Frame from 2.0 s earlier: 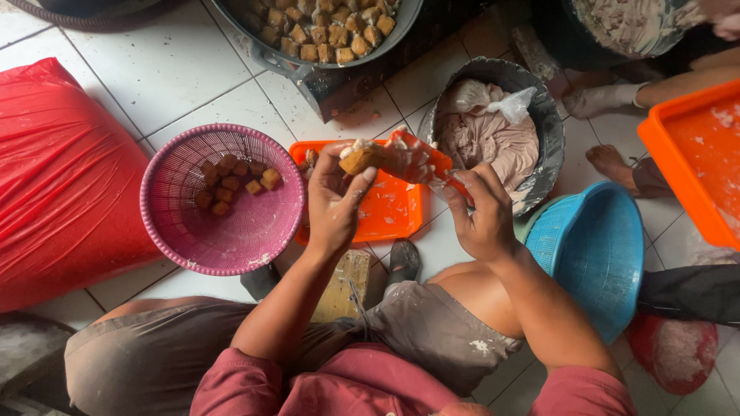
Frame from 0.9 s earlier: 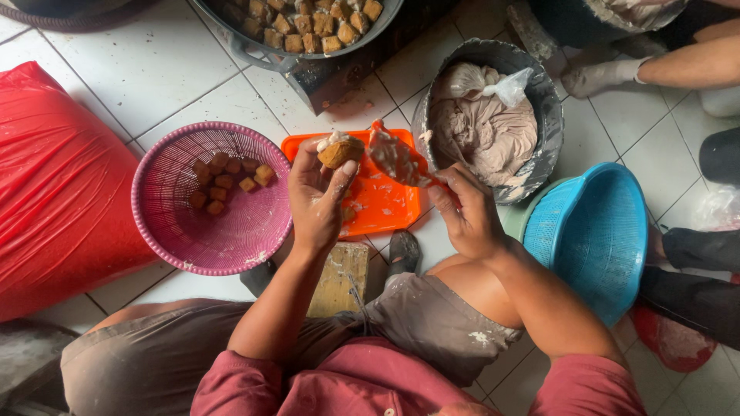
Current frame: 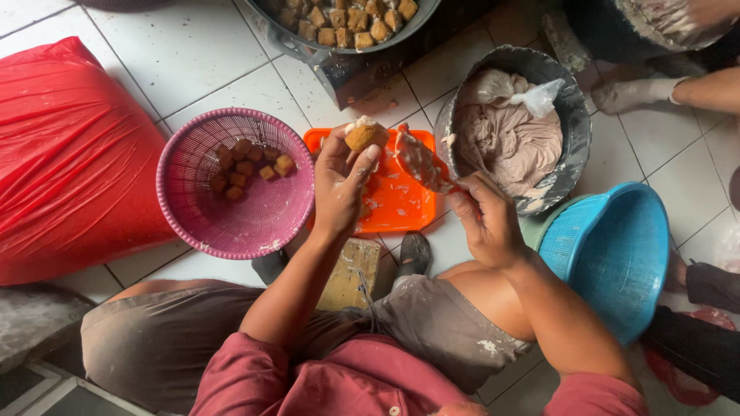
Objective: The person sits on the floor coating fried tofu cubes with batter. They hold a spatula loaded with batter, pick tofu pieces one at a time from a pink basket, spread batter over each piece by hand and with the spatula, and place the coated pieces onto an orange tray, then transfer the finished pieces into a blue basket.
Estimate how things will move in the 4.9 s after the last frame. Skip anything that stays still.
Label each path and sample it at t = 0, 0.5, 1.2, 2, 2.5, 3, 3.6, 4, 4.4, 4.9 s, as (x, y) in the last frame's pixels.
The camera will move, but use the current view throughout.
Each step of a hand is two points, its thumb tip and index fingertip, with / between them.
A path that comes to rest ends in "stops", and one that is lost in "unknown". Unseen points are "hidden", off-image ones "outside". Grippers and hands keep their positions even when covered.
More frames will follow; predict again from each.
orange spatula: (428, 169) (477, 146) (602, 147) (483, 157) (514, 147) (528, 100) (465, 127) (457, 125) (470, 119) (479, 118)
fried tofu cube: (365, 136) (363, 176) hidden hidden hidden hidden hidden hidden hidden hidden
left hand: (373, 151)/(366, 129) (372, 173)/(372, 179) (332, 154)/(336, 149) (259, 186)/(223, 170) (272, 176)/(234, 169) (248, 163)/(235, 166) (446, 191)/(437, 174) (435, 176)/(432, 156) (435, 178)/(434, 166) (432, 172)/(440, 163)
right hand: (451, 194)/(449, 187) (495, 182)/(480, 188) (598, 163)/(577, 163) (491, 151)/(479, 154) (520, 165)/(510, 160) (525, 142)/(518, 144) (436, 181)/(446, 162) (445, 175)/(441, 165) (439, 182)/(456, 170) (461, 178)/(459, 167)

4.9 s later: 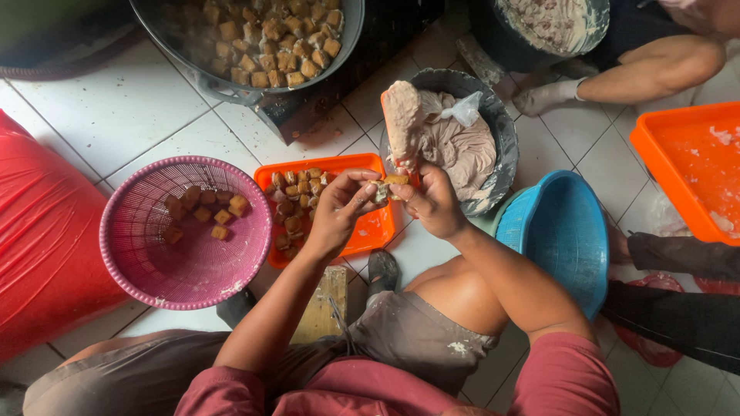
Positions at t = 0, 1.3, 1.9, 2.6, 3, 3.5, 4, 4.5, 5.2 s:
orange spatula: (402, 133) (388, 158) (420, 140) (424, 141) (401, 144) (385, 143) (386, 144) (390, 148) (386, 156)
fried tofu cube: (390, 185) (347, 156) (317, 199) hidden hidden hidden hidden hidden hidden
fried tofu cube: (220, 232) (220, 232) (220, 232) (215, 232) (208, 183) (375, 189) (378, 187) (350, 172) (342, 167)
left hand: (371, 187)/(377, 178) (352, 185)/(337, 156) (323, 193)/(325, 190) (235, 231)/(196, 225) (214, 185)/(209, 175) (378, 200)/(374, 173) (363, 183)/(373, 176) (351, 178)/(354, 177) (355, 193)/(344, 157)
right hand: (397, 188)/(394, 179) (407, 172)/(411, 163) (441, 164)/(427, 174) (434, 166)/(419, 176) (409, 175)/(401, 183) (385, 190)/(385, 182) (390, 188)/(385, 183) (406, 181)/(395, 193) (404, 174)/(404, 171)

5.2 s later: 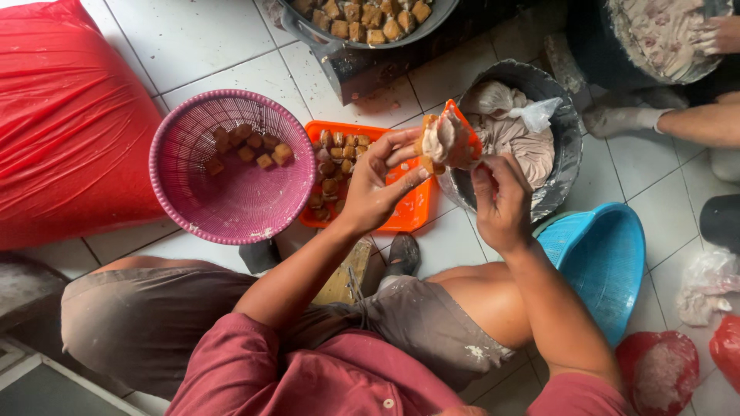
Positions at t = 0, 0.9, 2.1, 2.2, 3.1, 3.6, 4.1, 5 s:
orange spatula: (462, 143) (558, 140) (484, 173) (487, 169) (523, 154) (524, 145) (479, 167) (479, 157)
fried tofu cube: (431, 146) (358, 175) hidden hidden hidden hidden hidden hidden
fried tofu cube: hidden hidden hidden hidden (404, 138) (464, 193) (439, 144) (423, 133)
left hand: (423, 174)/(421, 134) (372, 163)/(351, 145) (263, 165)/(228, 154) (268, 159)/(226, 140) (403, 129)/(399, 127) (450, 191)/(455, 172) (430, 147)/(430, 148) (431, 151)/(426, 127)
right hand: (476, 168)/(476, 164) (561, 170)/(533, 176) (488, 176)/(479, 178) (495, 172)/(485, 170) (486, 196)/(494, 193) (488, 198)/(489, 190) (490, 195)/(469, 202) (487, 184)/(496, 176)

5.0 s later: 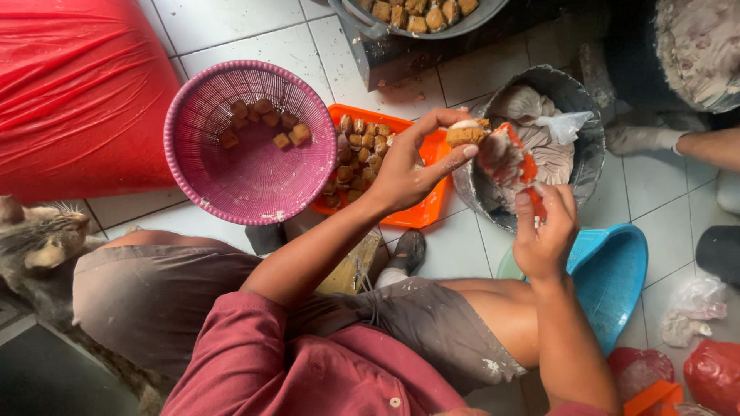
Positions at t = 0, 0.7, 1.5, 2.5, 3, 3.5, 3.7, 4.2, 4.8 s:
orange spatula: (513, 164) (553, 172) (606, 161) (545, 161) (504, 171) (519, 164) (527, 175) (620, 170) (616, 182)
fried tofu cube: (466, 134) (391, 149) hidden hidden hidden hidden hidden hidden hidden
fried tofu cube: hidden hidden (277, 122) (493, 201) (455, 164) (486, 175) (480, 162) (426, 141) hidden
left hand: (472, 155)/(469, 129) (404, 178)/(396, 148) (287, 117)/(274, 110) (483, 203)/(498, 179) (468, 165)/(461, 163) (480, 203)/(494, 152) (477, 191)/(483, 142) (423, 155)/(425, 134) (340, 102)/(330, 82)
right hand: (518, 192)/(527, 185) (551, 203)/(530, 207) (598, 194)/(567, 194) (514, 207)/(508, 200) (514, 204)/(486, 210) (532, 193)/(526, 189) (535, 200)/(546, 194) (602, 203)/(577, 208) (606, 198)/(594, 188)

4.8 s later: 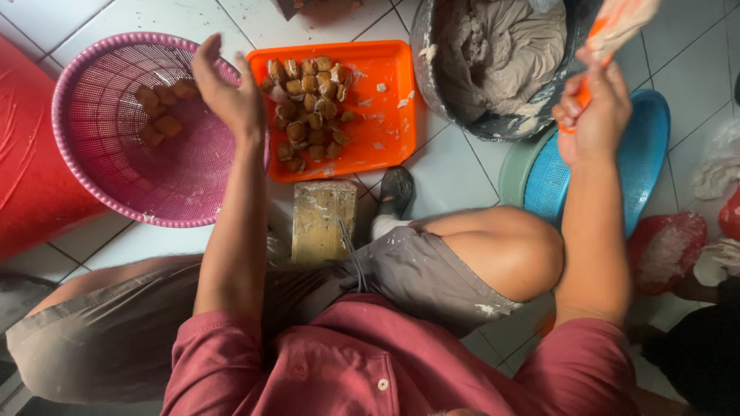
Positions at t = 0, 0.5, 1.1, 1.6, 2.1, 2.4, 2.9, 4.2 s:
orange spatula: (610, 37) (501, 87) (478, 73) (518, 33) outside (491, 18) (510, 25) (484, 52)
fried tofu cube: hidden hidden hidden (162, 116) (369, 51) (431, 120) (444, 117) (438, 44)
left hand: (238, 45)/(212, 21) (246, 123)/(197, 93) (186, 117)/(122, 107) (168, 101)/(145, 93) (376, 69)/(366, 45) (433, 144)/(425, 126) (434, 131)/(444, 108) (409, 107)/(406, 21)
right hand: (600, 63)/(583, 55) (505, 95)/(501, 99) (480, 81)/(475, 77) (521, 65)/(509, 59) (498, 74)/(495, 79) (450, 113)/(462, 102) (462, 122)/(469, 111) (498, 94)/(511, 76)

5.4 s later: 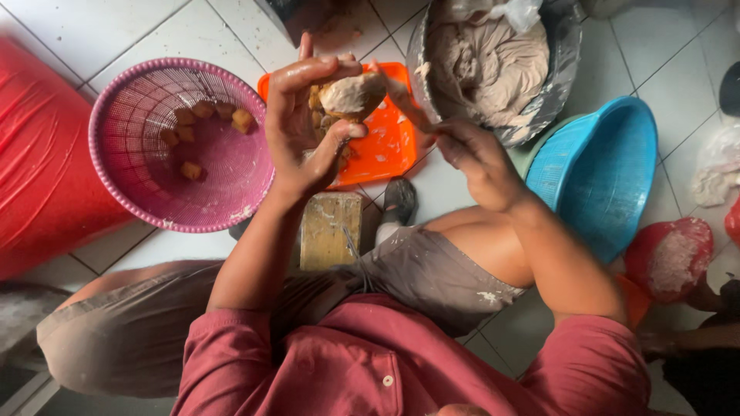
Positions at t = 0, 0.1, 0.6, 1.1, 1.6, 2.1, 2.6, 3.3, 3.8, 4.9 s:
orange spatula: (407, 104) (435, 77) (488, 74) (585, 66) (480, 99) (469, 84) (485, 74) (426, 26) (461, 25) (452, 62)
fried tofu cube: (353, 97) (356, 87) (358, 124) (358, 145) (358, 145) (358, 145) (358, 145) (358, 145) hidden hidden
fried tofu cube: (191, 171) (191, 171) (191, 171) (201, 167) (210, 163) (219, 160) (218, 151) (390, 119) (415, 123) (366, 98)
left hand: (367, 124)/(328, 66) (367, 120)/(333, 62) (351, 121)/(336, 83) (234, 155)/(170, 152) (230, 152)/(218, 150) (222, 157)/(215, 149) (211, 143)/(207, 141) (412, 120)/(398, 104) (402, 119)/(424, 103) (389, 117)/(375, 57)
right hand: (445, 145)/(433, 145) (463, 123)/(444, 127) (502, 107)/(478, 120) (601, 76)/(572, 71) (484, 104)/(478, 109) (472, 78)/(459, 79) (491, 92)/(479, 88) (409, 127)/(423, 102) (441, 123)/(445, 85) (473, 99)/(491, 86)

